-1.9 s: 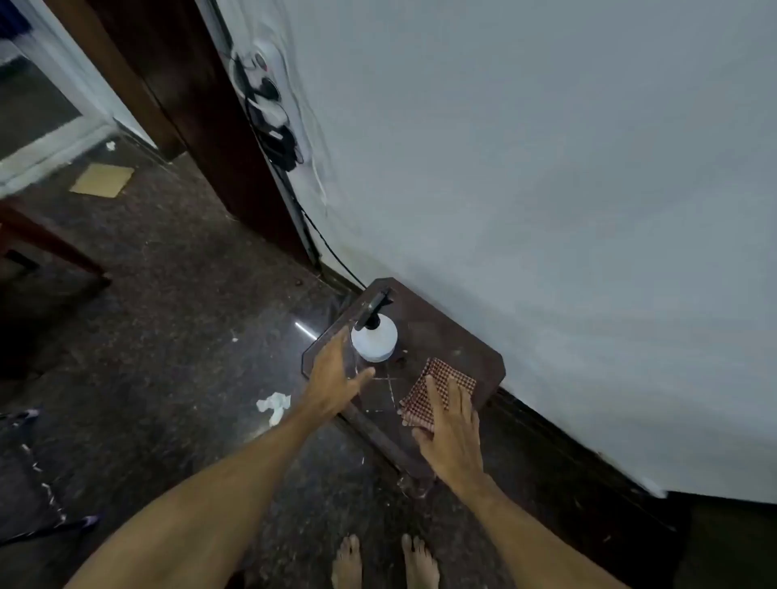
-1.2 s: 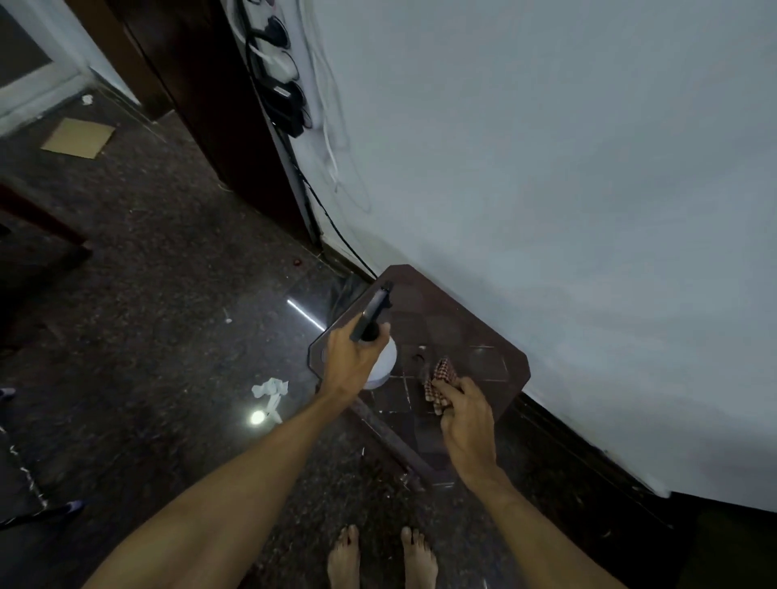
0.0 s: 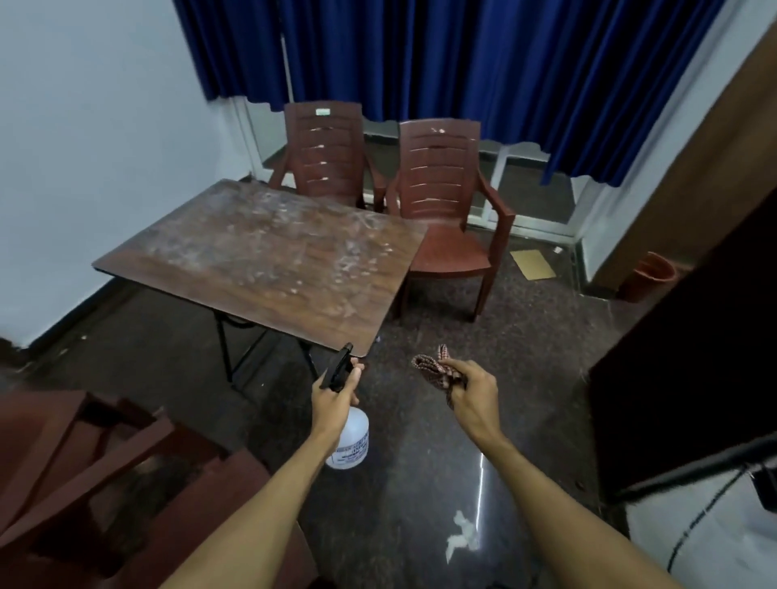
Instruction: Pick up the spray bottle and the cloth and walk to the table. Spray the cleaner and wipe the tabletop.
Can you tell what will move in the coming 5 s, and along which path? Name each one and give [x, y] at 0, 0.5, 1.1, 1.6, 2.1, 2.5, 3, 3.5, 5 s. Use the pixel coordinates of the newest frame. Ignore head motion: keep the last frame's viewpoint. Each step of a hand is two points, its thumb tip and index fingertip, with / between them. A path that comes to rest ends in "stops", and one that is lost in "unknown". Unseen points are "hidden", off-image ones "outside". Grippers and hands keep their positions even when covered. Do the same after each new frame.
white spray bottle with black trigger: [345, 420] [349, 350] [323, 279] [306, 245] [312, 227] [316, 222] [292, 211] [285, 205] [239, 207]
red and white checkered cloth: [437, 368] [417, 286] [395, 238] [376, 253] [387, 228] [403, 234] [359, 217] [364, 212] [337, 218]
left hand: [357, 371]/[359, 366] [365, 303]/[360, 311] [346, 252]/[341, 258] [334, 226]/[330, 232] [335, 213]/[336, 215] [349, 213]/[335, 218] [327, 202]/[319, 204] [316, 195]/[314, 196] [270, 193]/[260, 200]
right hand: [456, 391]/[440, 363] [431, 301]/[417, 282] [406, 252]/[399, 234] [361, 268]/[366, 255] [379, 244]/[379, 225] [394, 251]/[397, 237] [352, 226]/[356, 222] [356, 218]/[362, 210] [321, 222]/[333, 213]

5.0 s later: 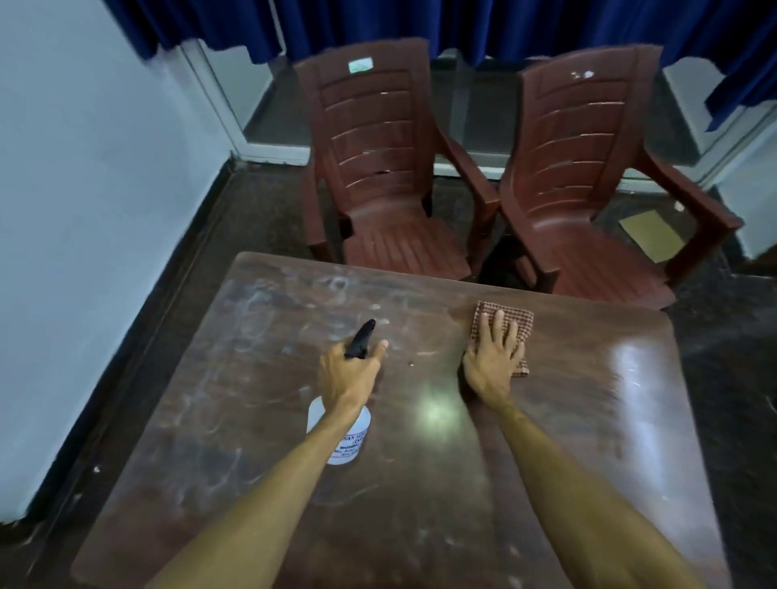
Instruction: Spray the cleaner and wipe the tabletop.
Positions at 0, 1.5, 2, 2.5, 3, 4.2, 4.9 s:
white spray bottle with black trigger: [342, 412] [177, 375] [270, 412] [299, 475] [162, 496] outside outside
red and white checkered cloth: [501, 336] [262, 282] [398, 338] [454, 364] [308, 356] [238, 402] [176, 440]
left hand: [384, 340]/[371, 366] [194, 304]/[199, 321] [308, 346]/[309, 350] [350, 397]/[334, 409] [206, 403]/[194, 420] [144, 509]/[135, 533] outside
right hand: [472, 348]/[484, 319] [254, 299]/[247, 278] [389, 359]/[387, 337] [428, 379]/[435, 347] [296, 380]/[289, 355] [243, 427]/[221, 405] [172, 465]/[151, 438]

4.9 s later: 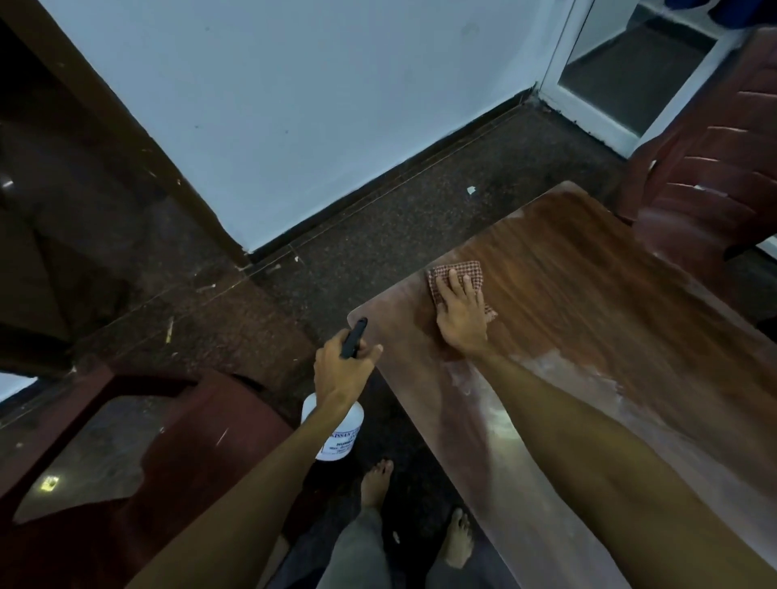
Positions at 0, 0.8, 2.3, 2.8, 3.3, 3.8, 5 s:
white spray bottle with black trigger: [336, 409] [357, 390] [410, 260] [459, 217] [497, 216] [526, 232] [562, 412]
red and white checkered cloth: [458, 290] [461, 354] [494, 232] [545, 199] [585, 209] [652, 252] [662, 393]
left hand: [382, 346]/[367, 353] [415, 344]/[401, 346] [463, 228]/[454, 226] [513, 197]/[504, 193] [557, 199]/[548, 195] [591, 220]/[581, 215] [638, 397]/[623, 392]
right hand: [445, 305]/[442, 275] [461, 387]/[448, 352] [482, 250]/[481, 223] [529, 207]/[535, 186] [567, 215]/[579, 196] [629, 255]/[648, 237] [644, 416]/[639, 382]

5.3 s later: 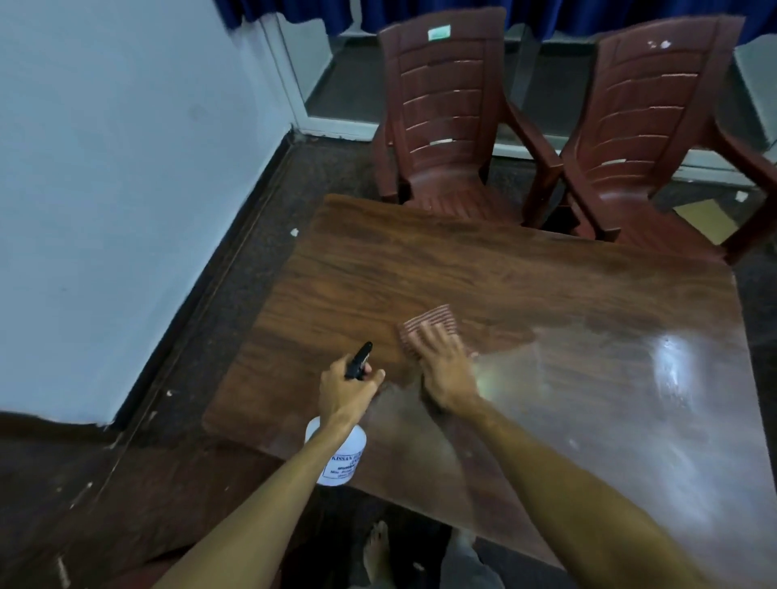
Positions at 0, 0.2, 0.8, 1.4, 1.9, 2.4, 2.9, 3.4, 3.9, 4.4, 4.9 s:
white spray bottle with black trigger: [339, 432] [294, 470] [167, 566] [251, 534] [297, 513] [407, 489] [445, 413] [436, 307] [504, 296] [637, 367] [582, 479]
red and white checkered cloth: [431, 334] [423, 343] [236, 419] [417, 434] [425, 395] [458, 386] [485, 311] [468, 254] [606, 241] [685, 305] [590, 307]
left hand: [383, 372]/[369, 378] [337, 396]/[327, 411] [202, 477]/[191, 486] [298, 458]/[285, 469] [342, 441]/[332, 448] [430, 412]/[425, 419] [463, 348]/[459, 352] [460, 259]/[455, 261] [533, 252]/[528, 253] [657, 312]/[655, 316] [571, 396]/[570, 406]
right hand: [423, 363]/[411, 334] [409, 368]/[405, 343] [236, 453]/[216, 422] [401, 455]/[402, 417] [411, 424]/[404, 383] [467, 423]/[439, 392] [486, 334]/[467, 309] [461, 275]/[450, 251] [589, 253]/[588, 232] [673, 326]/[666, 294] [585, 331]/[565, 310]

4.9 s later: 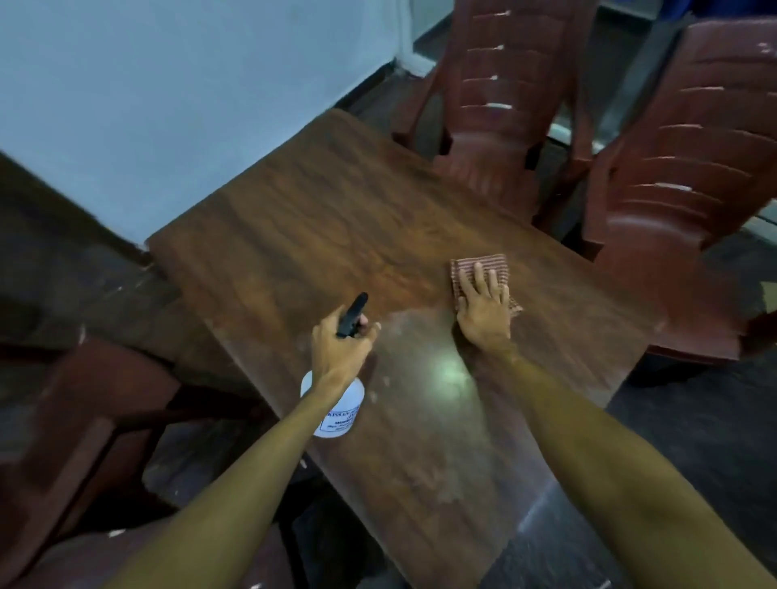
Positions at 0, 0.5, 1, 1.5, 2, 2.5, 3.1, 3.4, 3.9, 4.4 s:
white spray bottle with black trigger: [336, 385] [222, 462] [181, 440] [243, 504] outside outside outside outside outside outside
red and white checkered cloth: [482, 284] [287, 347] [220, 328] [305, 343] [416, 343] [305, 378] [415, 400] [508, 337] [458, 411] [366, 506]
left hand: [374, 325]/[364, 330] [246, 385]/[234, 395] [193, 369]/[183, 380] [253, 422]/[243, 437] [351, 491]/[351, 515] [319, 523]/[313, 537] [362, 524]/[352, 543] [446, 514]/[448, 549] [463, 571]/outside outside
right hand: [461, 302]/[463, 280] [292, 377]/[273, 359] [236, 351]/[207, 339] [314, 367]/[290, 353] [415, 369]/[395, 343] [311, 401]/[284, 385] [430, 425]/[400, 405] [508, 358]/[489, 332] [474, 443]/[438, 421] [386, 527]/[345, 521]

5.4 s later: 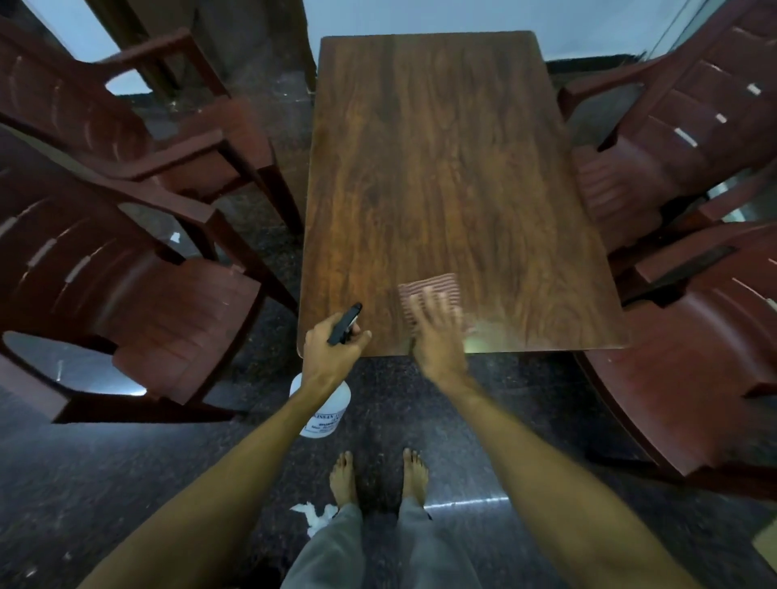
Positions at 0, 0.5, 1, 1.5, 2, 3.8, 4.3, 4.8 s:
white spray bottle with black trigger: [324, 387] [255, 409] [281, 377] [422, 363] [485, 357] hidden hidden [380, 299]
red and white checkered cloth: [431, 304] [311, 325] [401, 311] [513, 312] [604, 315] hidden hidden [502, 266]
left hand: [366, 333]/[356, 336] [288, 343]/[277, 353] [322, 320]/[311, 327] [466, 314]/[457, 316] [526, 307]/[518, 309] unknown
right hand: [421, 338]/[417, 296] [305, 363]/[289, 331] [396, 347]/[389, 303] [508, 349]/[503, 307] [586, 337]/[590, 302] unknown

